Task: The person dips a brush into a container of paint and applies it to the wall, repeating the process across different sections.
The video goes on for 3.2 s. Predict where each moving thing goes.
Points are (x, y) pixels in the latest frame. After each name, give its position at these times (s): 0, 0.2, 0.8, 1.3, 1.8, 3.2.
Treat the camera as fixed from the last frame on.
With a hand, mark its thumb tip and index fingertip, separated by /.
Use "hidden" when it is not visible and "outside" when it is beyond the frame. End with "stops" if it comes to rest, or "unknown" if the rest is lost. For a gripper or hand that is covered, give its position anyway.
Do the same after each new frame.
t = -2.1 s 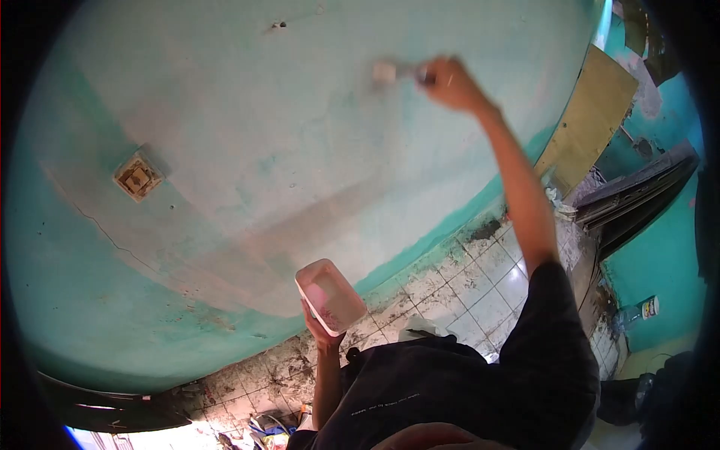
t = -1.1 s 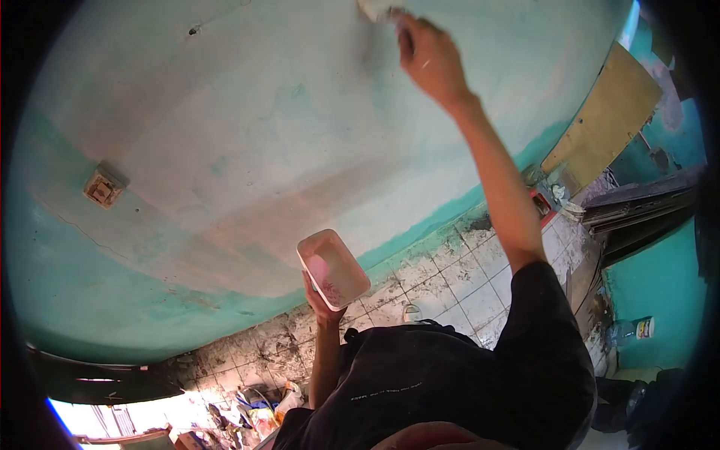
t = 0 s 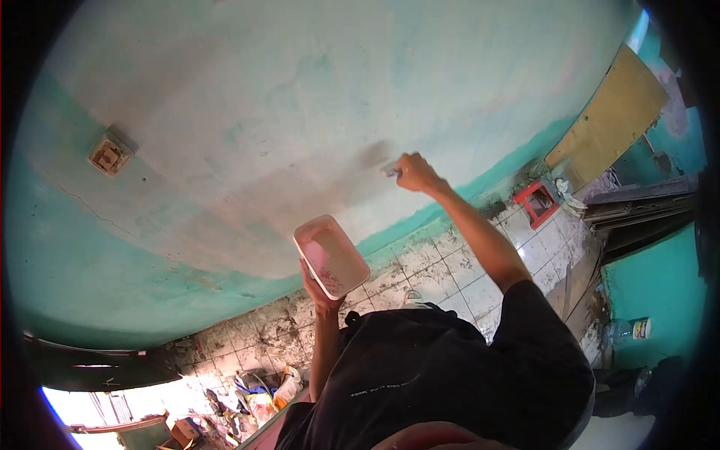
pink plastic paint container: (331, 256) (327, 260) (305, 284) (332, 279) (357, 262) (315, 242)
blue-handled paintbrush: (390, 170) (374, 58) (344, 224) (347, 289) (366, 270) hidden
left hand: (300, 260)/(321, 242) (298, 263)/(317, 245) (277, 283)/(301, 263) (296, 273)/(316, 260) (325, 255)/(346, 245) (305, 246)/(314, 227)
right hand: (400, 163)/(397, 158) (387, 69)/(389, 65) (351, 233)/(344, 218) (364, 288)/(351, 281) (385, 274)/(376, 270) unknown

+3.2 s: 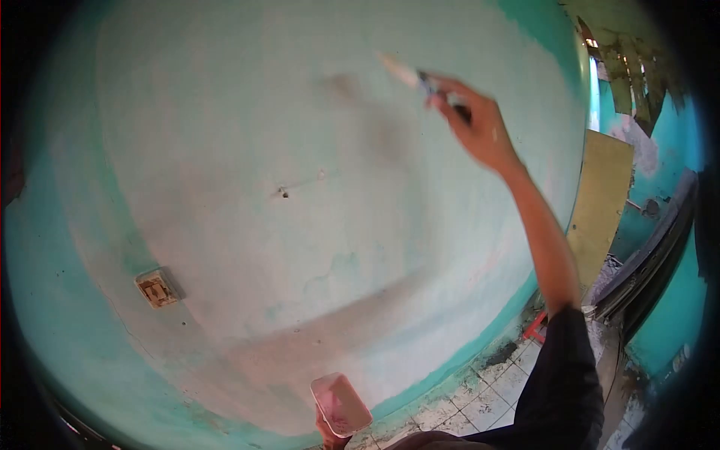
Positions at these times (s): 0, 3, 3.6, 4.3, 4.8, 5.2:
pink plastic paint container: (341, 405) hidden hidden (345, 423) (337, 434) (343, 420)
blue-handled paintbrush: (423, 82) hidden hidden (389, 188) (396, 249) (399, 288)

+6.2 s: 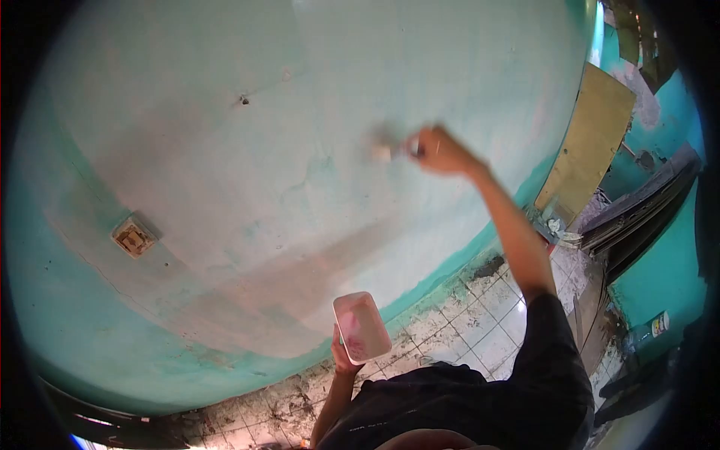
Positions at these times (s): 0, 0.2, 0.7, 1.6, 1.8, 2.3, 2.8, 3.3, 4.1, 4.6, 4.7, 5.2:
pink plastic paint container: (361, 327) (367, 321) (382, 325) (422, 331) (427, 333) (432, 322) stops
blue-handled paintbrush: (397, 151) (403, 33) (406, 267) (441, 323) (439, 327) (441, 313) (440, 308) (452, 313) (449, 314) (460, 310) (457, 313) (447, 330)
left hand: (340, 326)/(355, 313) (342, 320)/(357, 307) (359, 330)/(372, 313) (399, 334)/(404, 324) (395, 337)/(411, 327) (401, 323)/(418, 310) (410, 319)/(413, 309) (408, 322)/(414, 309) (412, 324)/(415, 313) (418, 320)/(412, 311) (407, 316)/(417, 305) (399, 324)/(412, 313)
right hand: (410, 154)/(409, 151) (414, 57)/(408, 51) (414, 272)/(411, 268) (453, 321)/(450, 318) (450, 326)/(450, 323) (450, 311)/(452, 309) (449, 307)/(452, 305) (460, 311)/(460, 307) (459, 313)/(459, 310) (473, 309)/(470, 305) (471, 311)/(471, 309) (455, 330)/(456, 324)

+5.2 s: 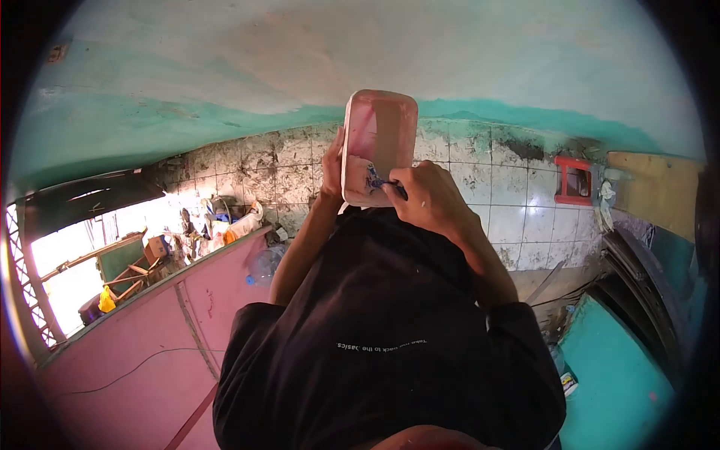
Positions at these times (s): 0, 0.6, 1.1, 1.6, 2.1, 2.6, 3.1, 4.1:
pink plastic paint container: (379, 147) (345, 123) (306, 100) (315, 88) (323, 76) (316, 69) (307, 72) (290, 78)
blue-handled paintbrush: (375, 181) (436, 93) hidden hidden hidden hidden hidden hidden
left hand: (335, 130)/(365, 126) (330, 118)/(351, 103) (278, 96)/(303, 80) unknown
right hand: (386, 189)/(394, 183) (447, 128)/(456, 101) unknown

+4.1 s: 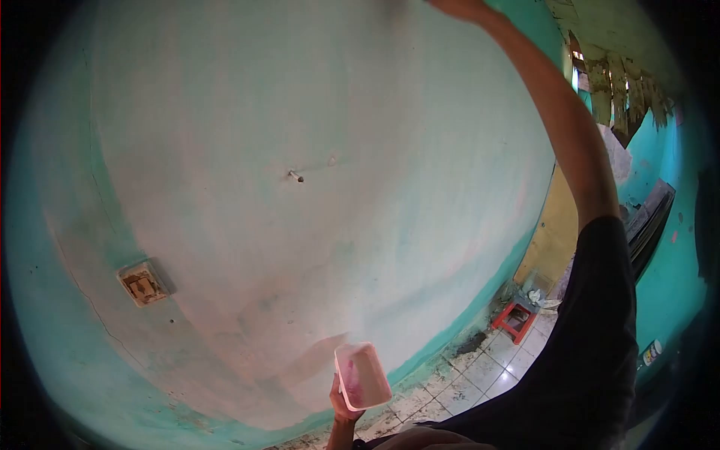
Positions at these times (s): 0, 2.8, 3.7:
pink plastic paint container: (362, 377) (372, 380) (375, 398)
left hand: (336, 374)/(353, 362) (345, 377)/(360, 366) (347, 401)/(361, 387)
right hand: outside (436, 30)/(433, 31) (435, 14)/(436, 9)

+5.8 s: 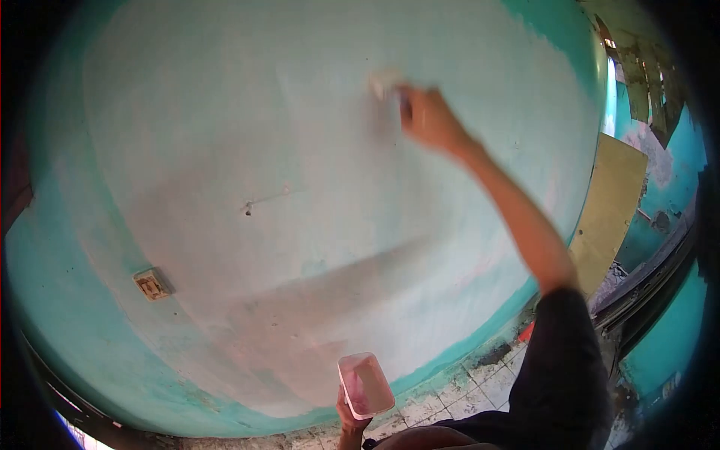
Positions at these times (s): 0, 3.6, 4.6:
pink plastic paint container: (366, 385) (334, 403) (320, 427)
blue-handled paintbrush: (395, 91) hidden (338, 352)
left hand: (339, 387)/(354, 376) (311, 402)/(326, 391) (298, 430)/(313, 416)
right hand: (405, 110)/(401, 99) (322, 163)/(323, 148) (348, 355)/(342, 346)

